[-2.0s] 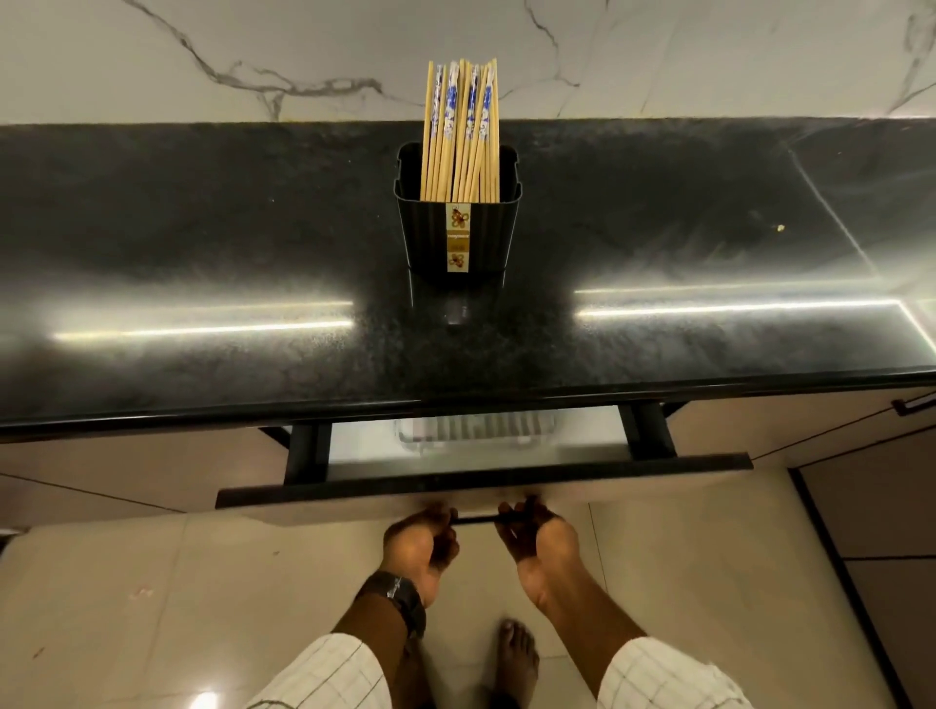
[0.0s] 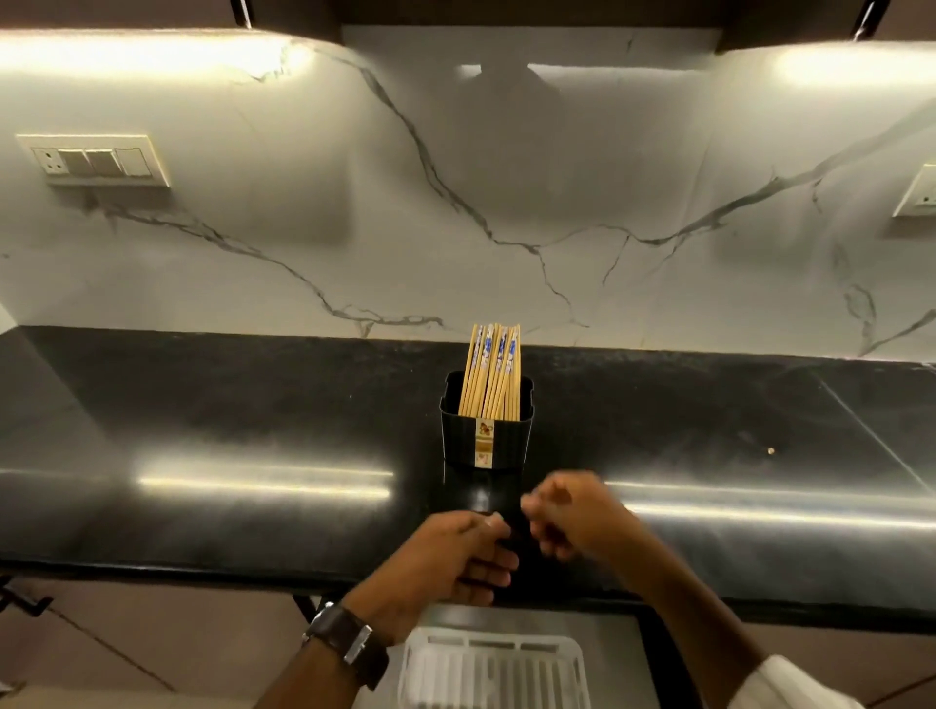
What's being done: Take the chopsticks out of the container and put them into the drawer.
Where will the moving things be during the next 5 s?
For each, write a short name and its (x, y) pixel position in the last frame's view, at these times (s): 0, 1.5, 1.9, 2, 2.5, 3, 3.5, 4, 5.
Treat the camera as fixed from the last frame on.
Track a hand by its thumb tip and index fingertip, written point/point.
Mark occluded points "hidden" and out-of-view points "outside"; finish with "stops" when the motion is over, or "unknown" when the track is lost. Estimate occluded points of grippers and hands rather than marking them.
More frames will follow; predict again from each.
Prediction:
bunch of wooden chopsticks: hidden (510, 383) (519, 363) (522, 349) (520, 404) (504, 522) (522, 552) (483, 552) (421, 605)
left hand: (499, 521)/(511, 541) (429, 453)/(443, 459) (434, 454)/(448, 460) (436, 451)/(452, 457) (482, 416)/(491, 412) (482, 528)/(503, 539) (504, 551)/(526, 569) (482, 548)/(504, 560) (444, 621)/(465, 613)
right hand: (526, 507)/(529, 520) (498, 355)/(504, 353) (506, 330)/(508, 335) (510, 314)/(511, 315) (517, 360)/(519, 359) (574, 423)/(571, 426) (532, 491)/(535, 497) (555, 494)/(538, 462) (485, 690)/(481, 674)

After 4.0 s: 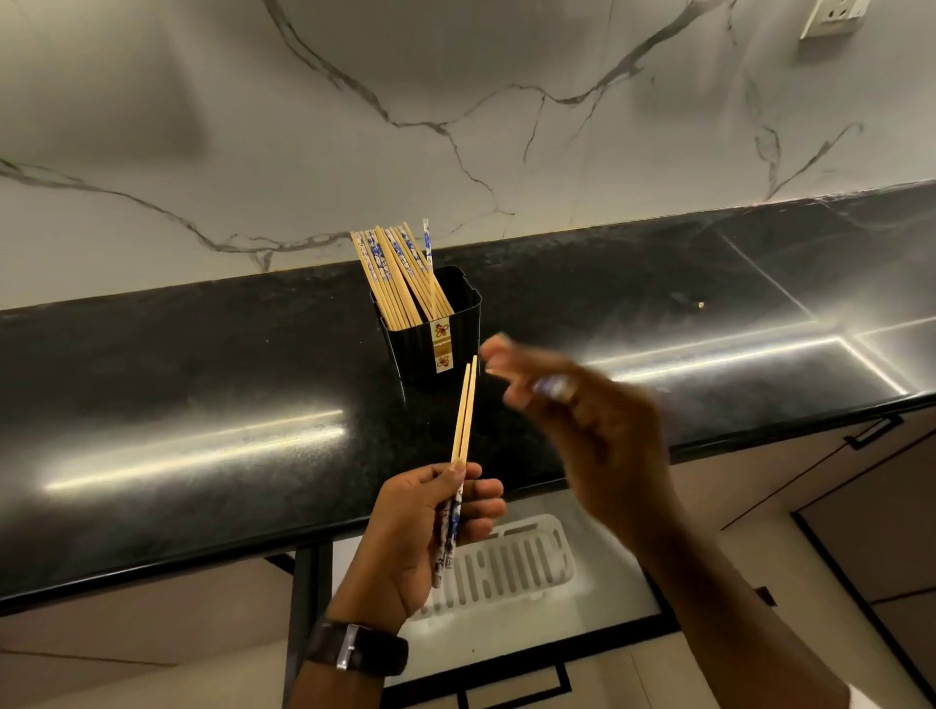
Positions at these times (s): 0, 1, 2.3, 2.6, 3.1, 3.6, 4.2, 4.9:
bunch of wooden chopsticks: (458, 471) (403, 535) (474, 572) (477, 561) (486, 563) stops
bunch of wooden chopsticks: hidden hidden hidden hidden hidden (432, 288) (425, 267) (441, 373)
left hand: (456, 468)/(481, 473) (432, 547)/(452, 533) (422, 566)/(434, 567) (419, 555)/(434, 556) (389, 425)/(405, 429) (355, 346)/(378, 348) (351, 357)/(369, 357) (448, 361)/(452, 337)
right hand: (529, 396)/(505, 365) (487, 594)/(479, 582) (519, 537)/(514, 543) (517, 531)/(510, 534) (483, 337)/(479, 339) (427, 283)/(431, 274) (421, 262)/(426, 266) (444, 346)/(439, 342)

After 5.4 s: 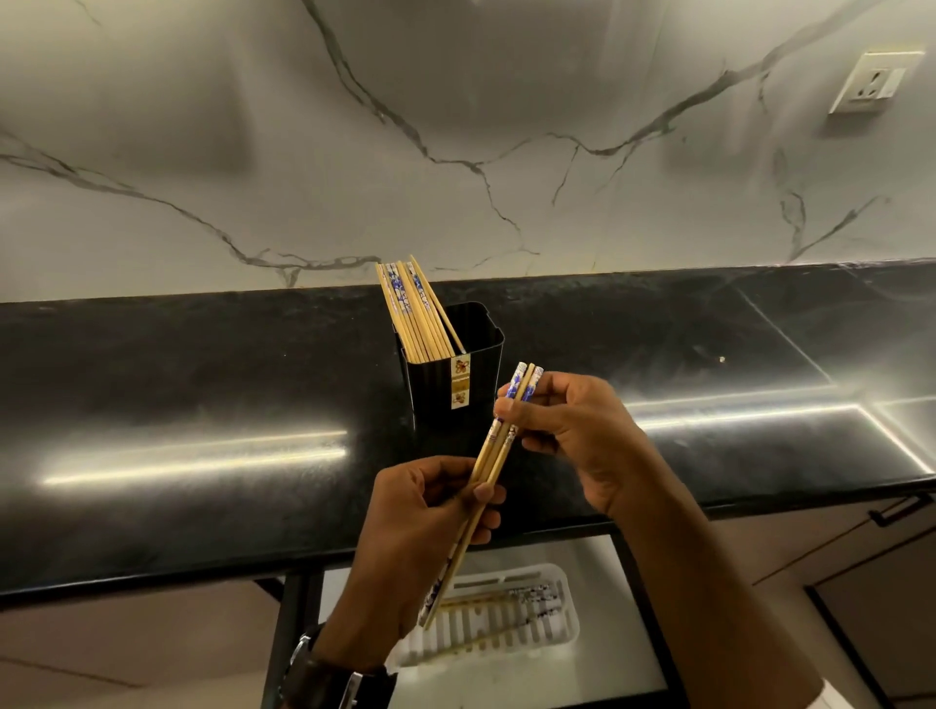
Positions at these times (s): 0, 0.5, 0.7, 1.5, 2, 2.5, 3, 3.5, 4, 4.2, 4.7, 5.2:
bunch of wooden chopsticks: (478, 490) (476, 511) (455, 505) (418, 509) (493, 539) (506, 537) (488, 616) (474, 617) (479, 622) (478, 612) stops
left hand: (485, 489)/(489, 472) (463, 529)/(476, 510) (440, 522)/(453, 504) (408, 491)/(414, 469) (495, 512)/(520, 511) (468, 561)/(479, 581) (432, 605)/(433, 622) (439, 623)/(447, 611) (417, 607)/(431, 611) (410, 594)/(430, 590) (380, 337)/(407, 336) (377, 328)/(390, 322)
right hand: (503, 399)/(503, 396) (532, 390)/(549, 396) (600, 331)/(605, 332) (487, 599)/(502, 575) (492, 482)/(482, 470) (551, 497)/(547, 488) (526, 614)/(520, 610) (527, 611)/(517, 606) (529, 604)/(513, 606) (517, 593)/(508, 591) (452, 307)/(451, 299) (420, 300)/(421, 290)

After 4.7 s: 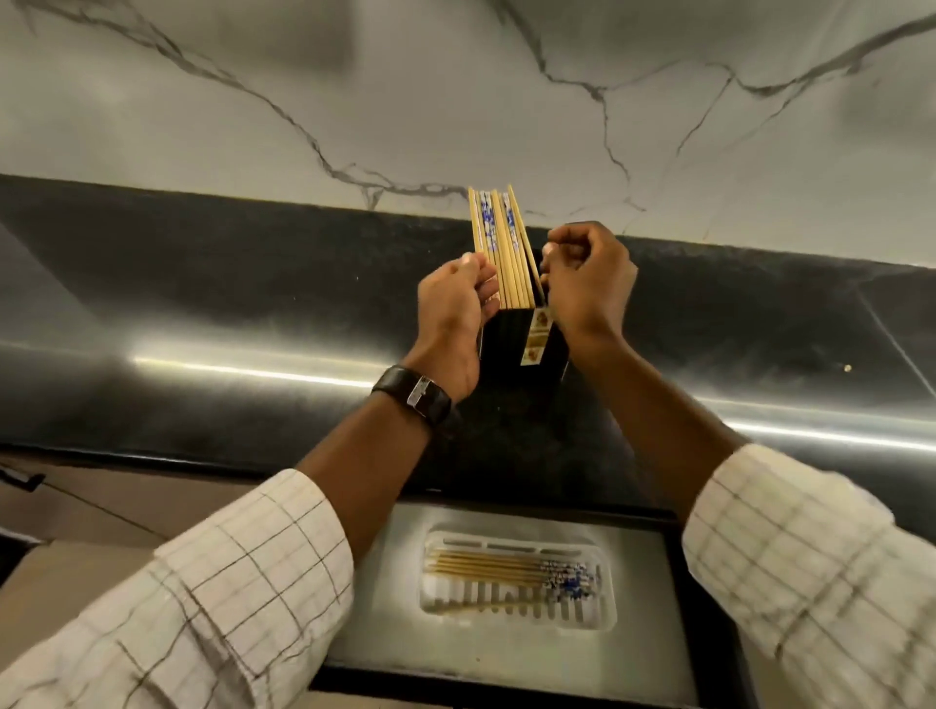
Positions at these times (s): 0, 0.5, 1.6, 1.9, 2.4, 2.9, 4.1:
bunch of wooden chopsticks: hidden (519, 243) (592, 304) (585, 385) (599, 442) (586, 562) (555, 552)
left hand: (470, 264)/(498, 267) (464, 256)/(480, 251) (581, 310)/(597, 323) (570, 369)/(593, 383) (504, 420)/(531, 408) (567, 518)/(599, 499) (498, 558)/(506, 579)
right hand: (552, 245)/(552, 236) (510, 234)/(513, 224) (605, 244)/(598, 237) (590, 309)/(587, 299) (597, 330)/(585, 326) (527, 424)/(514, 446) (599, 502)/(601, 495)

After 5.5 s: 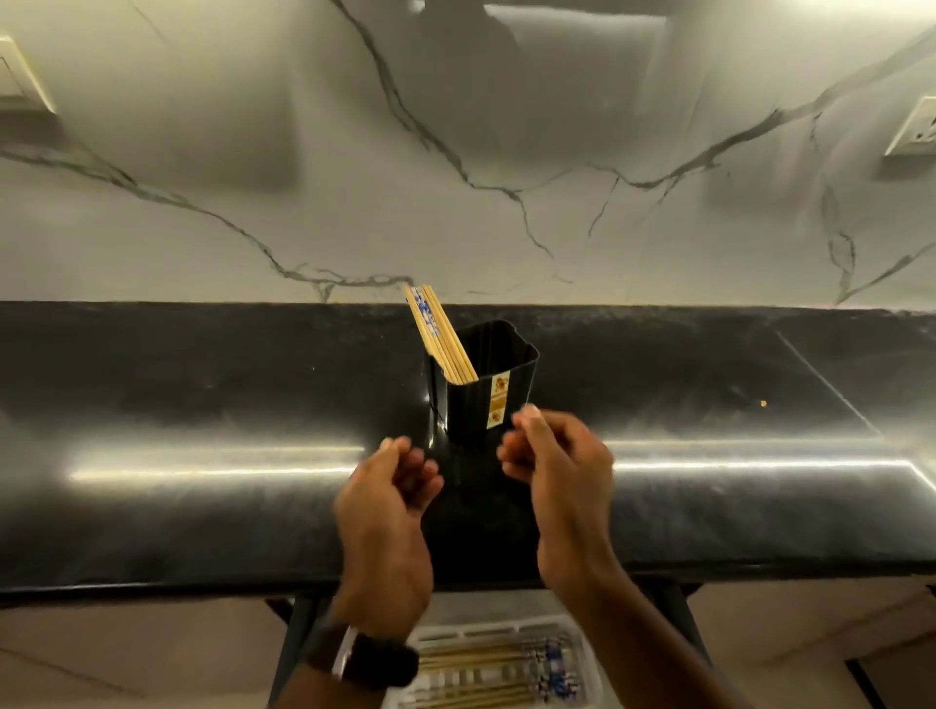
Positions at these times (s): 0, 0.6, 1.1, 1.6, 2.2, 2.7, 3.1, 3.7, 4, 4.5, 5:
bunch of wooden chopsticks: hidden (451, 340) (467, 323) (483, 311) (505, 276) (484, 511) (489, 677) (510, 678) (483, 671) (487, 660) hidden
left hand: (399, 446)/(418, 444) (409, 354)/(426, 352) (397, 354)/(406, 346) (416, 356)/(420, 345) (415, 361)/(425, 365) (428, 499)/(437, 483) (475, 594)/(496, 601) outside (429, 668)/(425, 662) (425, 632)/(442, 650) (419, 418)/(434, 417)
right hand: (529, 416)/(514, 422) (428, 329)/(444, 304) (453, 303)/(458, 298) (474, 280)/(479, 271) (530, 233)/(539, 222) (540, 527)/(528, 519) (537, 602)/(538, 569) (569, 626)/(560, 628) (556, 650)/(541, 646) (540, 626)/(526, 634) (459, 322)/(460, 305)

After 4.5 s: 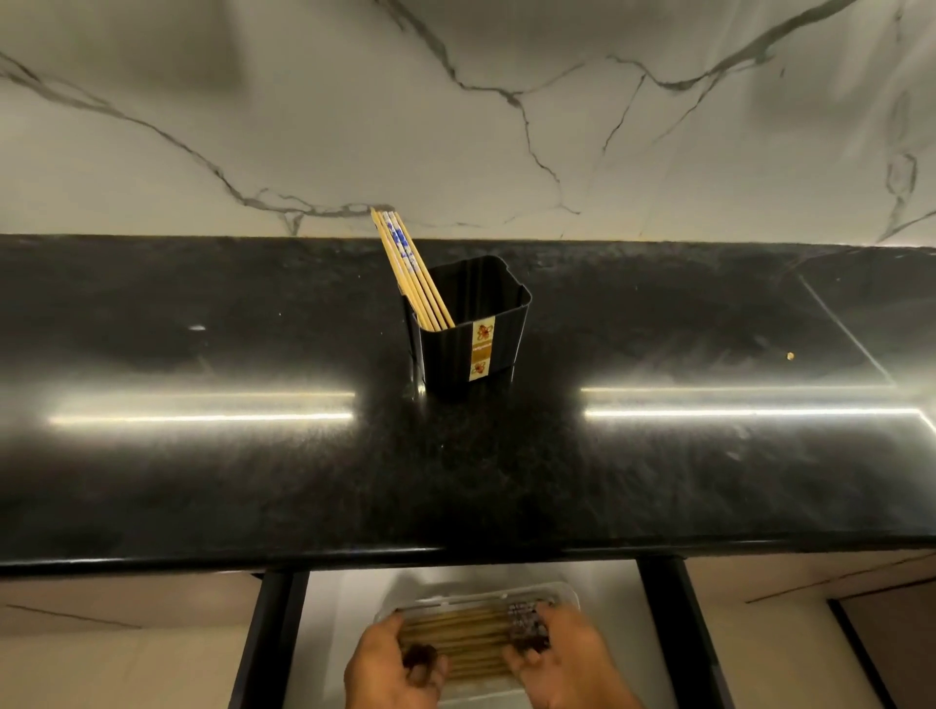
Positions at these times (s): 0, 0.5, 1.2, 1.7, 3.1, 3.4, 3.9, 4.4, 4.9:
bunch of wooden chopsticks: hidden hidden (419, 274) (429, 271) (503, 442) (430, 491) (417, 488) (478, 608) (473, 669)
left hand: (402, 608)/(422, 625) (386, 382)/(405, 381) (375, 365)/(390, 360) (383, 370)/(399, 365) (505, 417)/(538, 433) (436, 438)/(476, 440) (421, 458)/(452, 446) (491, 582)/(527, 615) (419, 682)/(420, 685)
right hand: (528, 602)/(513, 606) (440, 261)/(441, 239) (398, 246)/(395, 234) (408, 240)/(409, 233) (552, 314)/(530, 321) (755, 315)/(741, 296) (468, 590)/(478, 569) (512, 521)/(491, 506) (528, 654)/(521, 642)

